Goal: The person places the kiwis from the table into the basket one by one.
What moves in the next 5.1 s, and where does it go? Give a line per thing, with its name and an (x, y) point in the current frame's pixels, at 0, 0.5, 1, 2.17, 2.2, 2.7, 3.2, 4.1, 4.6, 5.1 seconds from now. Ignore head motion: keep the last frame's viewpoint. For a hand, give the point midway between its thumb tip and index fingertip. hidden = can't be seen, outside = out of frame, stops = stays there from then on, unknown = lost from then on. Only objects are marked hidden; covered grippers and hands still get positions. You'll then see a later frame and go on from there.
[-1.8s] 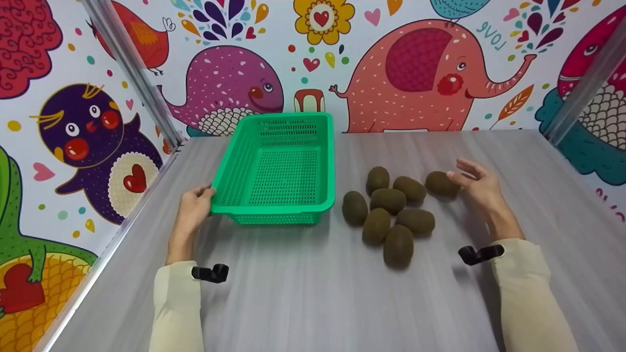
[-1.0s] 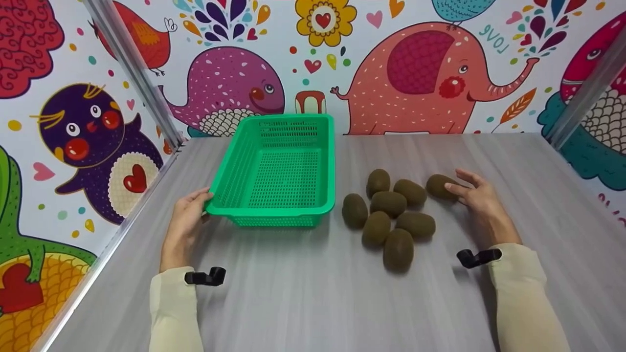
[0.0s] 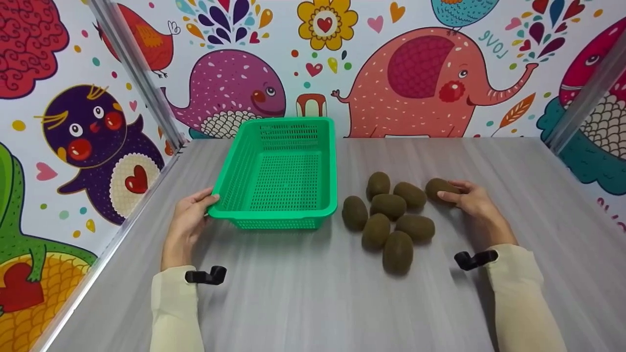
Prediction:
brown kiwi: (442, 192) (443, 187) (436, 178) (383, 154) (381, 153) (352, 146) (330, 139) (306, 147) (306, 158) (288, 169)
right hand: (442, 190) (441, 185) (436, 177) (384, 152) (382, 151) (351, 143) (327, 140) (311, 143) (312, 155) (313, 149)

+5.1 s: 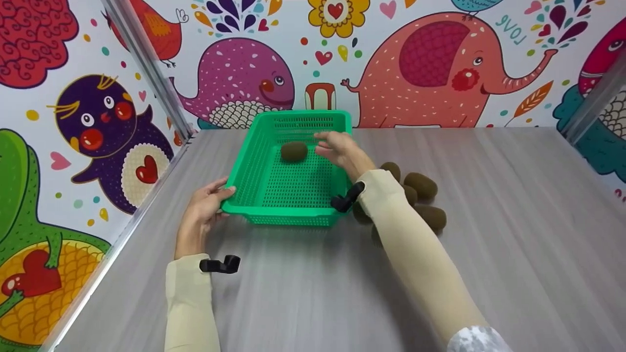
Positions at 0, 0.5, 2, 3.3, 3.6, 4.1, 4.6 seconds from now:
right hand: (322, 139) (333, 124) (409, 154) (431, 176) (425, 182) (422, 187) (423, 187)

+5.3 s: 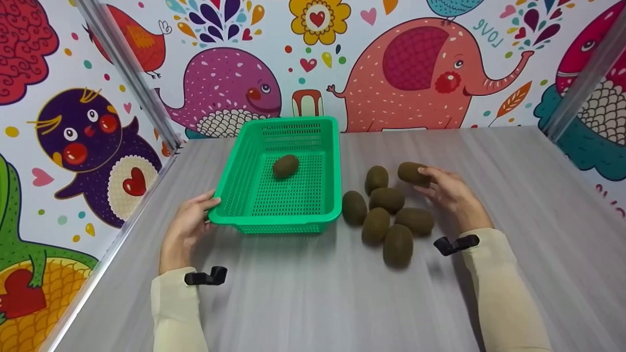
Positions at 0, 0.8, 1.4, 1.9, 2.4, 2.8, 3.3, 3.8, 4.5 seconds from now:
brown kiwi: (415, 174) (410, 169) (402, 168) (391, 167) (380, 160) (366, 148) (347, 141) (327, 140) (311, 143)
right hand: (419, 172) (414, 168) (406, 167) (395, 165) (384, 158) (371, 144) (350, 139) (329, 138) (309, 145)

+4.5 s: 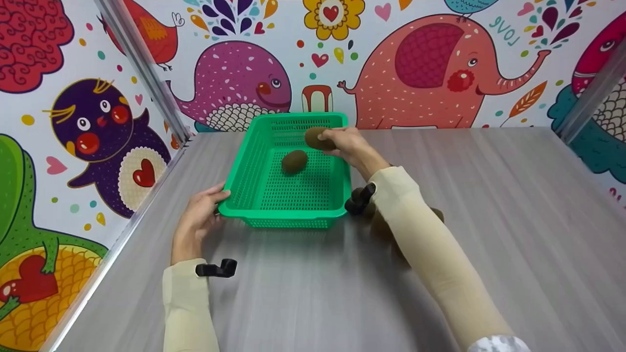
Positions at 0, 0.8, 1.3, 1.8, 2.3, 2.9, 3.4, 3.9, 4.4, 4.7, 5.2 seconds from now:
brown kiwi: (322, 139) (308, 146) (320, 166) stops
right hand: (319, 140) (310, 145) (313, 145) (320, 135) (335, 133) (363, 140) (386, 146) (402, 167) (414, 190) (420, 197) (426, 207)

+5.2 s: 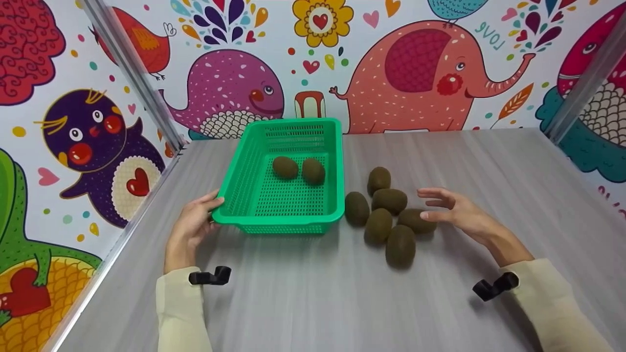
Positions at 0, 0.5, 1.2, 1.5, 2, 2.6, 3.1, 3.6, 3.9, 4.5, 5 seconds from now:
brown kiwi: (418, 221) (418, 221) (418, 221) (418, 221) (418, 215) (416, 207) (416, 198) (413, 191) (405, 188) (386, 173) (372, 163)
right hand: (419, 209) (418, 213) (418, 221) (417, 224) (418, 218) (418, 212) (417, 201) (415, 193) (409, 189) (388, 176) (374, 165)

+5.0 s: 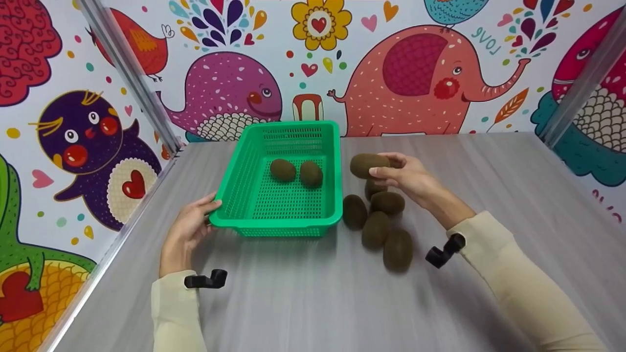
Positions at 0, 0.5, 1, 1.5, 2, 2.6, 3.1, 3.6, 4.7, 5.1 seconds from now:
brown kiwi: (371, 166) (353, 160) (333, 154) (325, 147) (312, 149) (307, 152) (307, 150) (304, 152) stops
right hand: (373, 168) (354, 161) (335, 155) (328, 148) (316, 150) (309, 155) (310, 150) (310, 151) (310, 135) (313, 136)

